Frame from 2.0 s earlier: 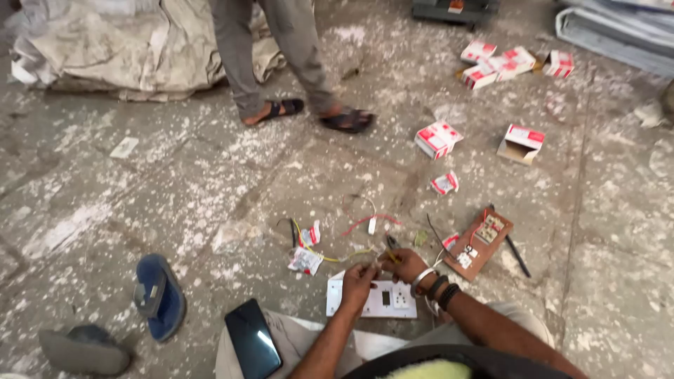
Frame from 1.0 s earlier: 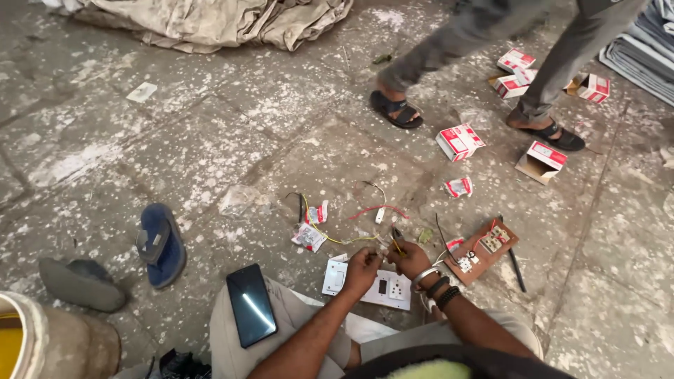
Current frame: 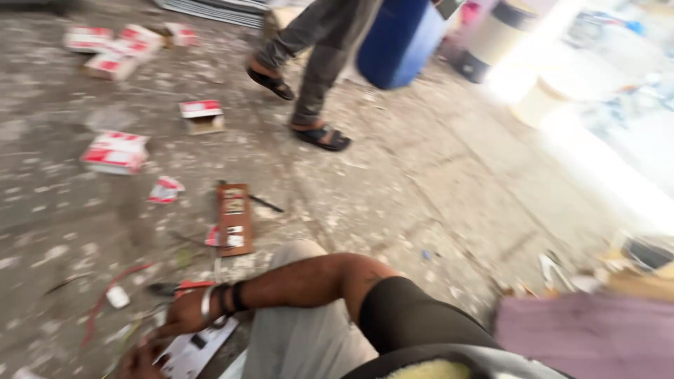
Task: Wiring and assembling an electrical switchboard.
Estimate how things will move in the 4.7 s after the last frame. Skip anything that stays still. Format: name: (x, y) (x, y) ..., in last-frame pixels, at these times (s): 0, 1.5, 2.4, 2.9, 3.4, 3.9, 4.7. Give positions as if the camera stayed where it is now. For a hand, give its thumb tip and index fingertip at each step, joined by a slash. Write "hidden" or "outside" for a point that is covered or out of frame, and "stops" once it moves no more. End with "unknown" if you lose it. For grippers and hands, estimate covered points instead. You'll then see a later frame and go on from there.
yellow-handled screwdriver: hidden (152, 317) (156, 313) (156, 313) (155, 321) (153, 316) (157, 301)
small clear plastic screw pouch: hidden (116, 342) (112, 352) (114, 350) (111, 352) (110, 357) (107, 364)
left hand: (140, 339)/(153, 335) (138, 348)/(145, 342) (143, 344)/(151, 340) (146, 343)/(153, 339) (143, 346)/(151, 340) (145, 344)/(157, 340) outside
right hand: (158, 335)/(175, 335) (146, 336)/(151, 331) (148, 335)/(146, 331) (146, 332)/(154, 330) (147, 341)/(145, 336) (148, 338)/(148, 336) (149, 319)/(147, 316)

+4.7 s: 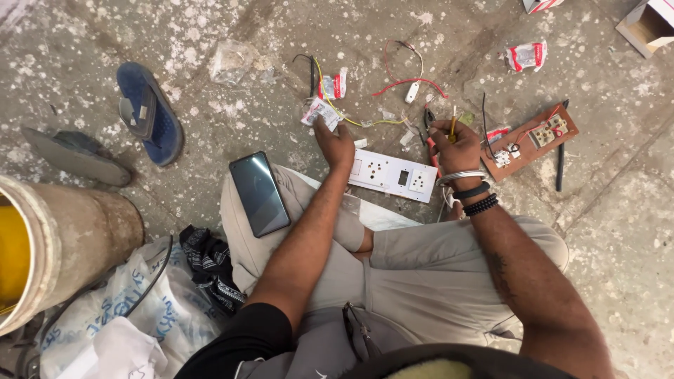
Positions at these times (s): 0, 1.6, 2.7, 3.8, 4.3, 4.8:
white switchboard plate: (390, 175) (390, 175) (390, 175) (390, 175) (379, 158) (377, 159)
yellow-handled screwdriver: (453, 127) (411, 136) (424, 135) (415, 150) (421, 130) (421, 126)
small white socket module: (419, 182) (419, 182) (419, 182) (419, 182) (408, 157) (408, 155)
left hand: (341, 123)/(318, 115) (383, 143)/(385, 141) (383, 130)/(381, 123) (389, 140)/(386, 129) (399, 142)/(394, 134) (404, 145)/(398, 138)
right hand: (434, 131)/(435, 126) (392, 142)/(396, 140) (408, 142)/(409, 143) (416, 160)/(416, 154) (411, 141)/(415, 135) (410, 138)/(414, 135)

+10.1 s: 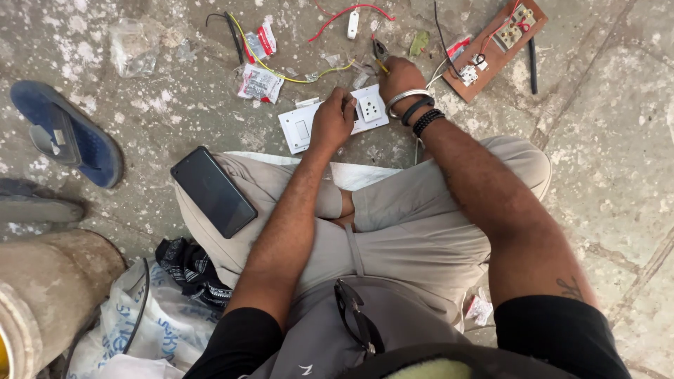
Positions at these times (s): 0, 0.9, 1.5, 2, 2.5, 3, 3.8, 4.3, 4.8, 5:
yellow-handled screwdriver: (383, 67) (375, 69) (356, 80) (355, 79) (360, 78) (388, 83) (383, 77) stops
small white socket module: (370, 108) (359, 85) (346, 91) (345, 89) (352, 94) (365, 116) stops
left hand: (354, 100)/(348, 98) (352, 89)/(350, 90) (342, 87)/(340, 88) (340, 86)/(338, 88) (345, 89)/(341, 85) (362, 107)/(360, 102) (359, 107)/(360, 102) (359, 104)/(358, 98) (358, 100)/(345, 84) (358, 100)/(352, 93)
right hand: (383, 72)/(385, 69) (365, 80)/(368, 75) (352, 89)/(356, 78) (350, 89)/(355, 78) (354, 89)/(358, 81) (384, 97)/(387, 96) (374, 90)/(378, 88) stops

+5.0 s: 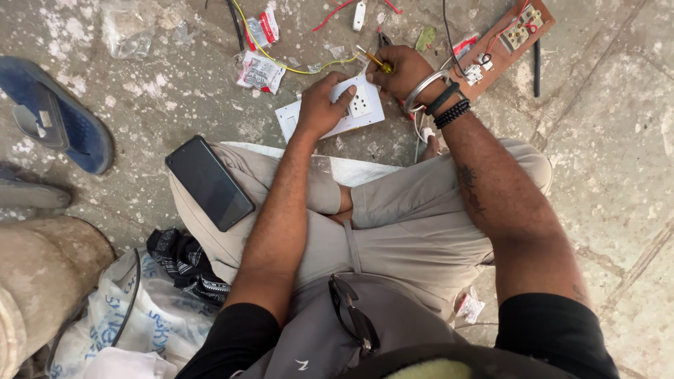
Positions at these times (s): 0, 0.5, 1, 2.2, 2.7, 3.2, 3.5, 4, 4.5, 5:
white switchboard plate: (331, 109) (320, 100) (329, 109) (323, 113) (322, 115) (319, 112) (316, 109) stops
yellow-handled screwdriver: (379, 62) (392, 36) (358, 54) (348, 63) (339, 72) (347, 78) (343, 79) (344, 83) (340, 82) (331, 73)
small white socket module: (359, 103) (317, 67) (322, 80) (310, 83) (307, 87) (304, 82) (299, 79) (297, 81) (296, 76) (291, 72)
left hand: (354, 89)/(347, 81) (306, 60)/(325, 58) (329, 88)/(348, 70) (310, 70)/(339, 71) (321, 91)/(328, 64) (317, 92)/(326, 66) (316, 89)/(329, 68) (314, 83)/(331, 72) (310, 77)/(326, 75) (301, 6)/outside
right hand: (369, 78)/(372, 77) (368, 50)/(366, 47) (340, 69)/(337, 68) (328, 74)/(328, 73) (325, 98)/(324, 71) (320, 95)/(327, 64) (317, 94)/(321, 62) (317, 96)/(326, 74) (317, 94)/(327, 81) (305, 89)/(304, 60)

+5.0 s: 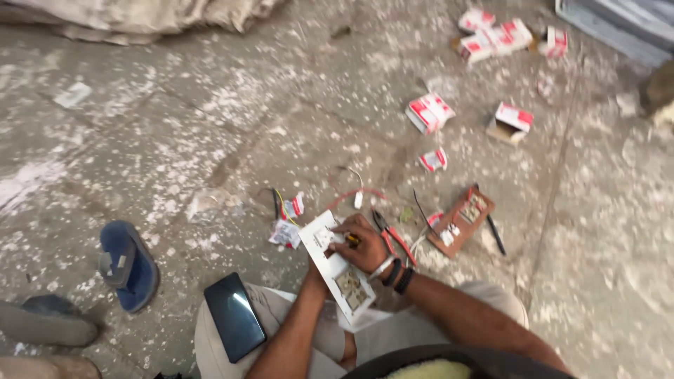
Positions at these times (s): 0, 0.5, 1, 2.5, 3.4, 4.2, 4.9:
white switchboard plate: (337, 265) (342, 270) (344, 268) (344, 292) (341, 302) stops
yellow-handled screwdriver: (351, 239) (357, 239) (355, 238) (379, 238) (378, 224) (374, 224) (370, 228)
small white socket module: (324, 238) (334, 234) (336, 233) (372, 303) (369, 316) stops
small clear plastic screw pouch: hidden hidden hidden (371, 232) (373, 247) (369, 244) (367, 246)
left hand: (334, 203)/(350, 199) (333, 227)/(350, 222) (333, 227)/(352, 223) (377, 279)/(367, 285) (363, 245)/(362, 240) (360, 235)/(352, 229) (356, 235)/(352, 227)
right hand: (333, 248)/(334, 231) (340, 246)/(347, 228) (339, 245)/(340, 228) (375, 250)/(379, 238) (372, 233)/(368, 234) (364, 235)/(366, 234) (361, 239)/(361, 237)

